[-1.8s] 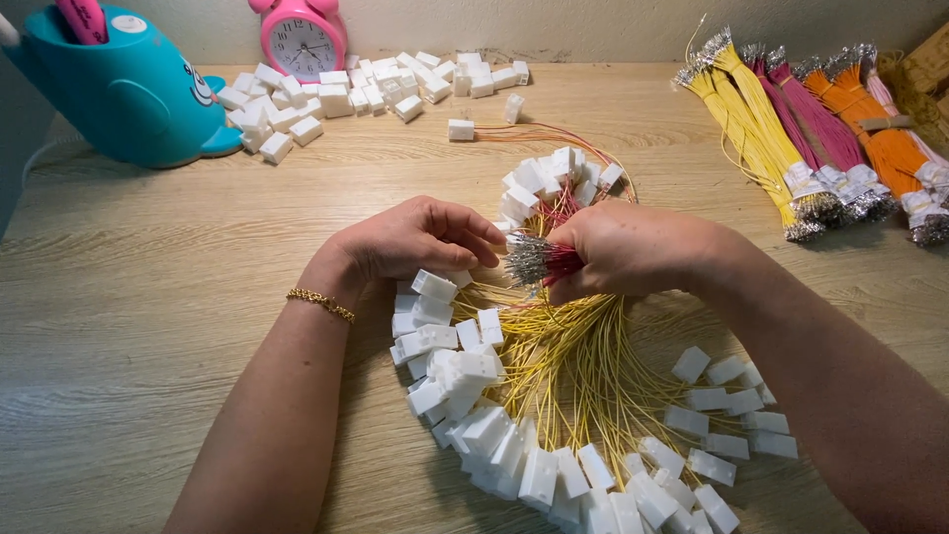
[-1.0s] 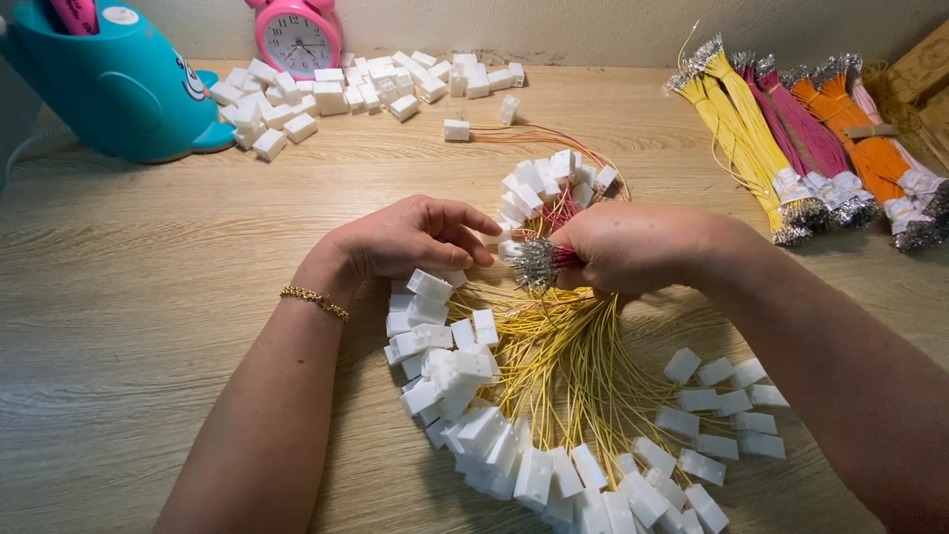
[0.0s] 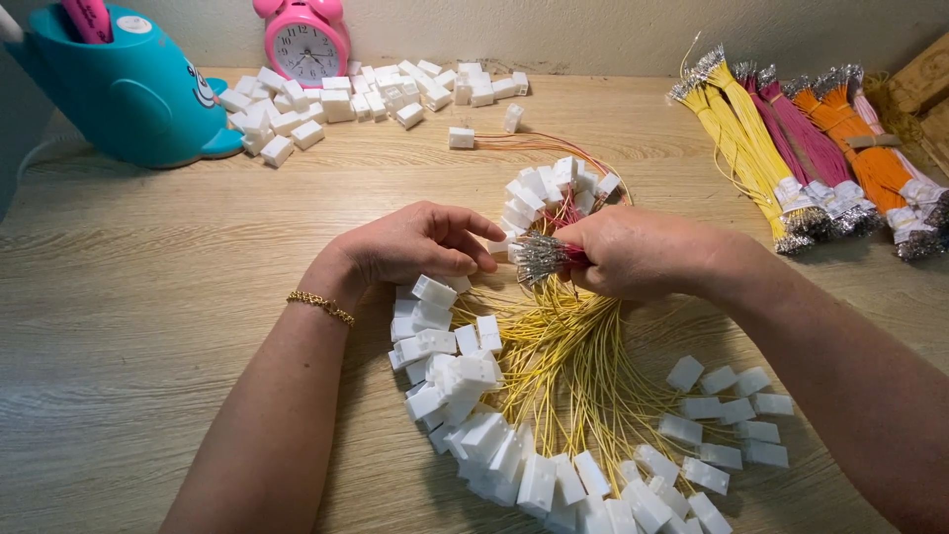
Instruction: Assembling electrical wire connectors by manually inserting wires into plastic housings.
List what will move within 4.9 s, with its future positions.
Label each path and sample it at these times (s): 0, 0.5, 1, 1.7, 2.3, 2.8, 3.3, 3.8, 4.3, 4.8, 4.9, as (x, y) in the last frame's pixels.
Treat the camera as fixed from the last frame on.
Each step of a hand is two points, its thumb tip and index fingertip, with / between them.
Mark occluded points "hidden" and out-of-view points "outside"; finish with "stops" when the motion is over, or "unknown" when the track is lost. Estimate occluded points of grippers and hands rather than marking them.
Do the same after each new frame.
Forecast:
bundle of red wires: (568, 255) (575, 244) (560, 251) (562, 234) (555, 237) (554, 239) (547, 251) (562, 234) (558, 234) (576, 216) (590, 209)
single red wire: hidden hidden hidden hidden hidden hidden (496, 257) (532, 275) (536, 274) (571, 273) (574, 272)
left hand: (473, 273)/(508, 243) (473, 270)/(505, 246) (487, 279)/(524, 255) (508, 272)/(525, 266) (513, 281)/(511, 275) (514, 281)/(507, 274) (506, 279)/(504, 274) (509, 281)/(520, 276) stops
right hand: (577, 275)/(585, 286) (555, 266)/(585, 272) (554, 272)/(576, 281) (546, 258)/(572, 272) (533, 259)/(545, 269) (535, 263)/(543, 268) (551, 275)/(566, 280) (560, 256)/(578, 264) (551, 254)/(573, 262) (562, 241)/(586, 254) (567, 242)/(592, 254)

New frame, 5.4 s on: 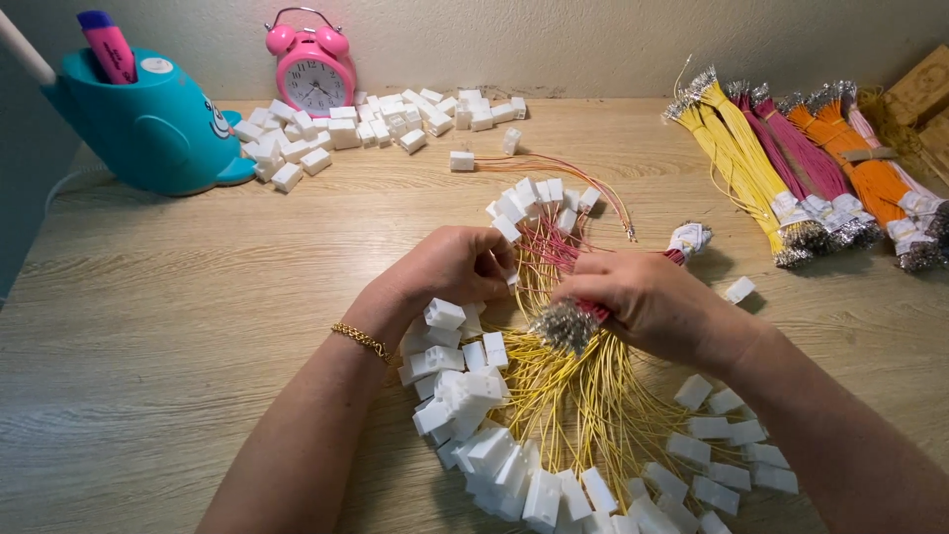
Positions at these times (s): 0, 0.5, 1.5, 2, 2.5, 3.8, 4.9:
bundle of red wires: (596, 307) (635, 316) (621, 352) (621, 352) (621, 352) (621, 352) (633, 332)
single red wire: (543, 270) (559, 279) (541, 283) (539, 284) (574, 275) (540, 267) hidden
white connector housing on yellow wire: (512, 277) (513, 276) (522, 279) (525, 288) (548, 223) (547, 220) (523, 233)
left hand: (502, 293)/(507, 273) (505, 290)/(519, 272) (498, 282)/(537, 273) (528, 278)/(527, 281) (517, 272)/(516, 276) (511, 290)/(535, 249) (501, 276)/(521, 262)
right hand: (571, 304)/(557, 311) (559, 388)/(551, 389) (531, 301)/(542, 307) (544, 312)/(564, 320) (570, 258)/(565, 262) (558, 272)/(534, 251) (601, 399)/(572, 352)

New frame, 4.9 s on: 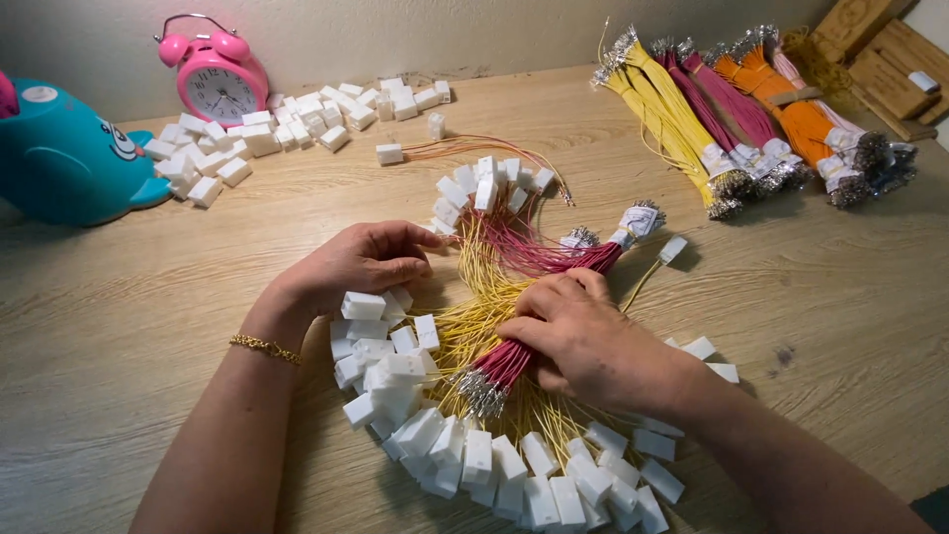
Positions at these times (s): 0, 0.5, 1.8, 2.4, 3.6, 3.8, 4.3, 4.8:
bundle of red wires: (556, 304) (551, 302) (534, 312) stops
single red wire: hidden hidden hidden (496, 292) (440, 318) (464, 315) (411, 244) (433, 226)
left hand: (423, 265)/(444, 249) (426, 270)/(443, 248) (425, 266)/(440, 252) (424, 269)/(443, 256) (421, 257)/(437, 242) (425, 270)/(439, 246) (397, 262)/(430, 236) (382, 297)/(394, 257)
right hand: (531, 374)/(498, 332) (525, 346)/(519, 322) (505, 384)/(479, 386) (528, 298)/(503, 290) (450, 315)/(452, 329) (462, 312)/(466, 324) (424, 256)/(422, 260) (436, 229)/(433, 229)

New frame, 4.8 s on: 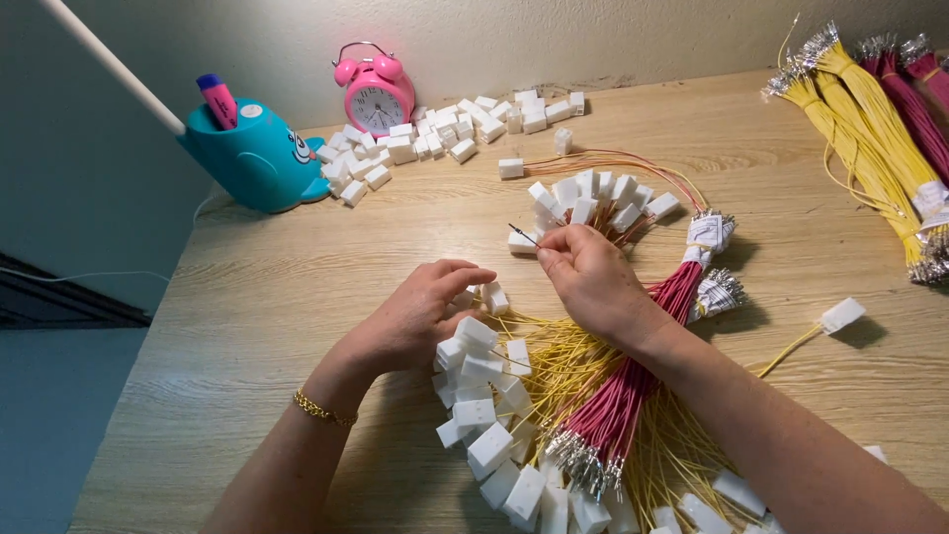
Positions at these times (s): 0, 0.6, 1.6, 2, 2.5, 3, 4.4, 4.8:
single red wire: (540, 248) (546, 243) (537, 254) (551, 235) (563, 221) (565, 225) (544, 236) (548, 236)
white connector housing on yellow wire: hidden hidden (488, 276) (488, 232) (521, 211) (523, 210) (529, 221) (528, 219)
left hand: (480, 311)/(497, 273) (493, 311)/(491, 318) (489, 266)/(480, 263) (509, 245)/(506, 218) (511, 211)/(524, 189) (508, 197)/(524, 187) (517, 210)/(529, 197) (516, 205)/(529, 197)
right hand: (542, 252)/(540, 250) (551, 252)/(548, 249) (540, 258)/(536, 254) (555, 238)/(548, 246) (567, 212)/(566, 222) (567, 217)/(570, 226) (548, 237)/(552, 249) (557, 229)/(554, 250)

